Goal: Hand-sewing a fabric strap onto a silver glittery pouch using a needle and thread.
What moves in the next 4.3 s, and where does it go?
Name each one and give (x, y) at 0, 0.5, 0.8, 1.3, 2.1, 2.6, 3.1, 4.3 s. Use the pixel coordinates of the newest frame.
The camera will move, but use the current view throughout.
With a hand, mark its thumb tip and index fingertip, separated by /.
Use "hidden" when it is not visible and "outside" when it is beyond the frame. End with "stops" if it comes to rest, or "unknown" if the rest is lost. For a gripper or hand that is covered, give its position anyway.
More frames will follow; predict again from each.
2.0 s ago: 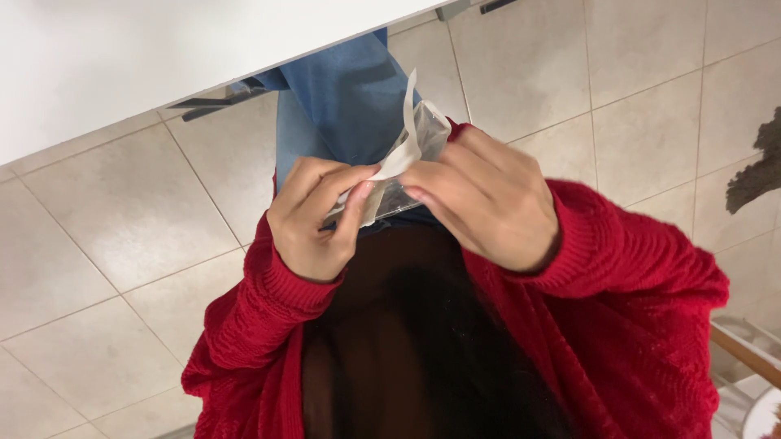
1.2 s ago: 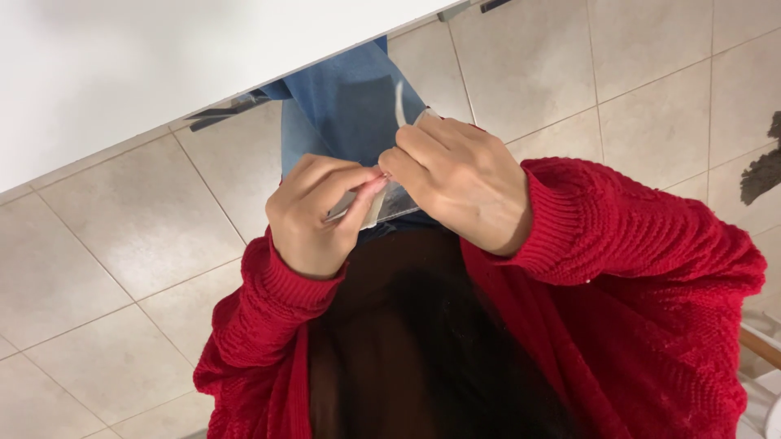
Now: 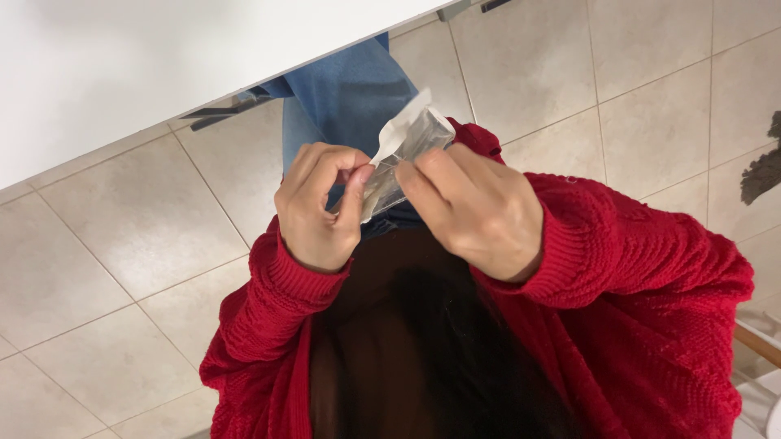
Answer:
clear and silver glittery pouch with white strap: (398, 161) (401, 144) (408, 191) (382, 188) (401, 186) (392, 191) (381, 213) (374, 238)
left hand: (358, 164)/(368, 176) (364, 170)/(374, 176) (389, 207)/(398, 195) (395, 208)/(390, 217) (381, 216)/(366, 189) (309, 227)/(333, 203) (381, 225)/(419, 209) (386, 269)/(407, 201)
right hand: (423, 151)/(410, 165) (401, 162)/(414, 204) (405, 153)/(405, 150) (407, 217)/(404, 216) (426, 157)/(431, 143) (424, 180)/(436, 175) (415, 206)/(419, 179) (516, 222)/(495, 130)

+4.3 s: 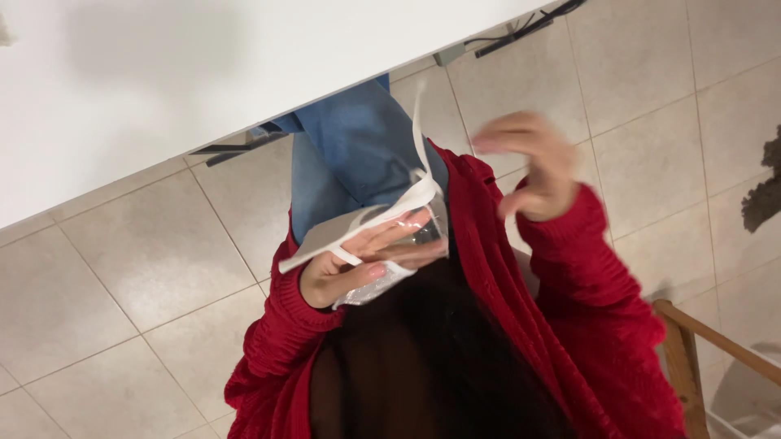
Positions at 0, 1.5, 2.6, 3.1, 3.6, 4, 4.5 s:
clear and silver glittery pouch with white strap: (372, 241) (379, 225) (368, 207) (392, 181) (390, 225) (393, 225) (385, 224)
left hand: (383, 270)/(402, 207) (392, 260)/(409, 209) (405, 250)/(397, 187) (367, 213)/(363, 181) (375, 201)/(372, 188) (377, 198)/(376, 195) (371, 195)/(366, 189)
right hand: (502, 226)/(480, 144) (436, 176)/(417, 179) (417, 170)/(419, 169) (413, 184)/(411, 180) (394, 192)/(398, 192) (393, 198)/(396, 196) (393, 197)/(391, 193)

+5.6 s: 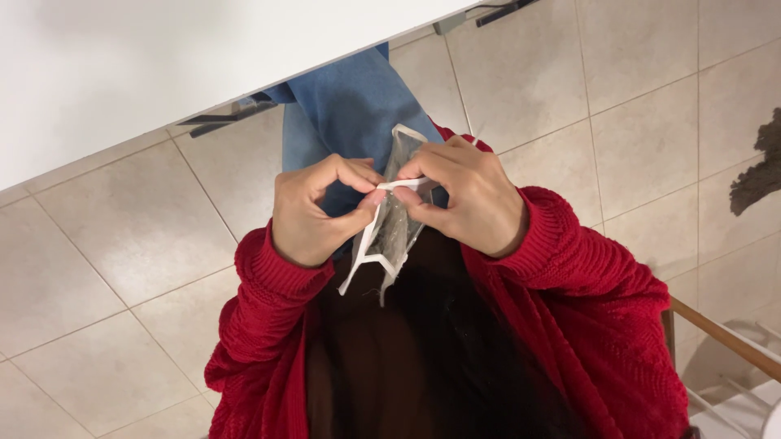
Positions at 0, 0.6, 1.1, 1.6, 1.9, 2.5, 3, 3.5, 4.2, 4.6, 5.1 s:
clear and silver glittery pouch with white strap: (388, 219) (394, 222) (398, 223) (406, 219) (399, 219) (345, 167) (322, 169) (310, 162) (299, 160) (317, 180) (337, 205)
left hand: (383, 195)/(371, 195) (392, 190)/(352, 181) (393, 187)/(360, 183) (404, 181)/(388, 189) (389, 204)/(400, 193) (380, 237)/(384, 239) (358, 246)/(373, 257) (331, 238)/(329, 233) (304, 195)/(295, 193) (305, 227)/(304, 229) (308, 206)/(310, 209)
right hand: (400, 190)/(398, 186) (397, 185)/(392, 194) (406, 187)/(407, 194) (412, 187)/(408, 183) (422, 203)/(417, 199) (395, 240)/(403, 231) (369, 237)/(378, 227) (324, 223)/(327, 224) (315, 210)/(291, 203) (352, 223)/(357, 229) (341, 238)/(343, 219)

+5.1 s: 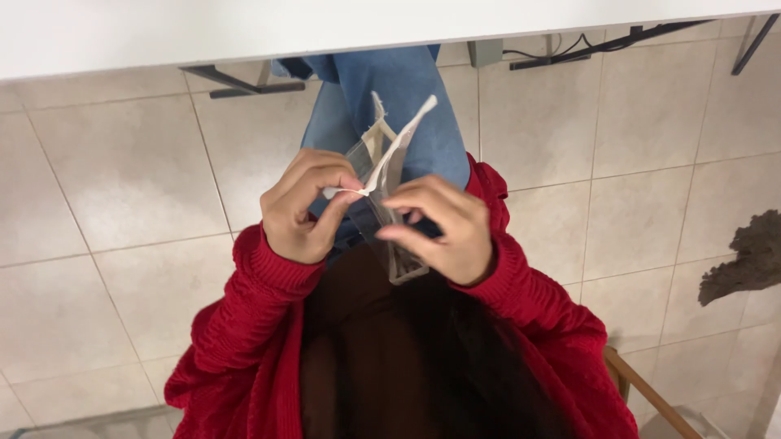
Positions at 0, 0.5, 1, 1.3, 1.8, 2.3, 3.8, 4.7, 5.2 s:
clear and silver glittery pouch with white strap: (388, 189) (410, 181) (422, 179) (427, 169) (428, 161) (415, 166) (455, 166) (439, 172) (423, 173)
left hand: (360, 184)/(360, 187) (375, 191)/(375, 194) (391, 202)/(391, 201) (401, 214)/(401, 213) (406, 222)/(406, 220) (413, 234)/(416, 234) (430, 226)/(433, 228) (432, 224)/(432, 222) (433, 246)/(436, 237)
right hand: (376, 224)/(384, 206) (415, 204)/(416, 205) (494, 204)/(499, 205) (444, 214)/(440, 213) (448, 224)/(442, 228) (429, 240)/(433, 239) (449, 200)/(446, 192) (480, 201)/(461, 213) (455, 243)/(480, 262)

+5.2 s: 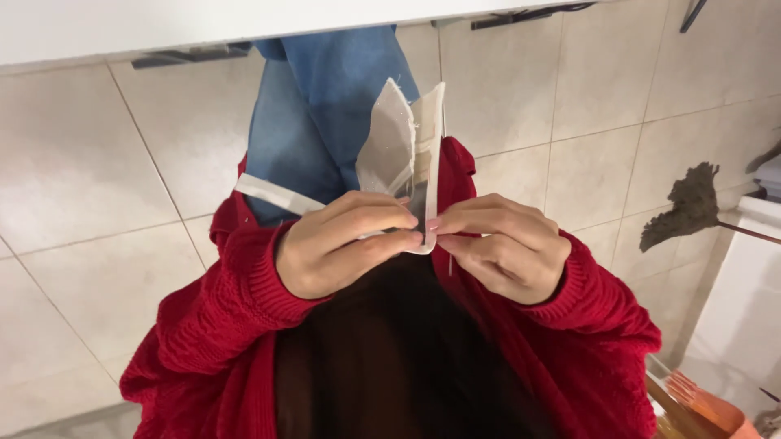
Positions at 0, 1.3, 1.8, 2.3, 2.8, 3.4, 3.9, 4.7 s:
clear and silver glittery pouch with white strap: (403, 165) (473, 291) outside outside stops
blue thread snips: hidden outside outside outside (359, 131) (320, 142) outside outside
left hand: (414, 238)/(417, 230) (380, 333)/(372, 350) (248, 91)/(241, 94) (249, 86)/(241, 88) (240, 89)/(239, 91) (243, 89)/(240, 95) (147, 6)/(138, 9) (327, 74)/(326, 72)
right hand: (438, 236)/(465, 255) (457, 204)/(471, 216) outside outside (371, 100)/(353, 98) (308, 116)/(305, 140) (365, 0)/outside (366, 74)/(366, 74)

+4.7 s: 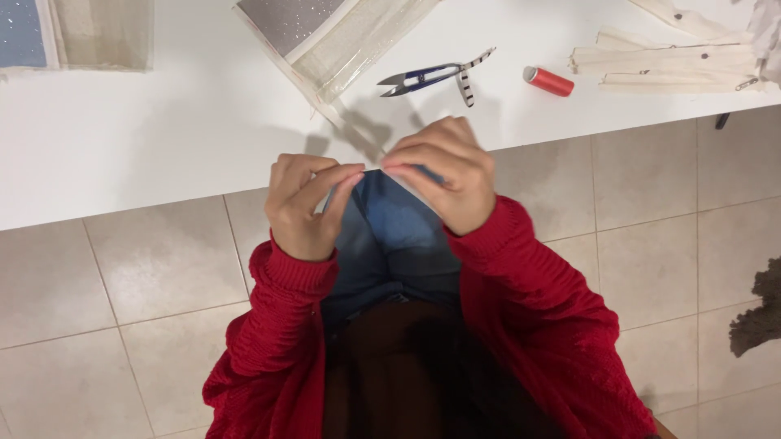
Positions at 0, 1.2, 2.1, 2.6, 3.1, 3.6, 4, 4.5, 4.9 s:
red thread spool: (549, 82) (442, 213) (428, 222) (409, 145) (304, 169) (288, 165) (160, 163) (175, 112) (175, 112)
sewing needle: (370, 168) (209, 134) stops
left hand: (358, 168)/(357, 166) (432, 223)/(426, 205) (223, 246)/(211, 239) unknown
right hand: (383, 166)/(383, 166) (437, 218)/(449, 204) (419, 239)/(434, 215) (400, 164)/(408, 138) (303, 182)/(293, 159) (294, 181)/(290, 154) (186, 171)/(156, 142) (267, 79)/(239, 66) (462, 73)/(444, 60)

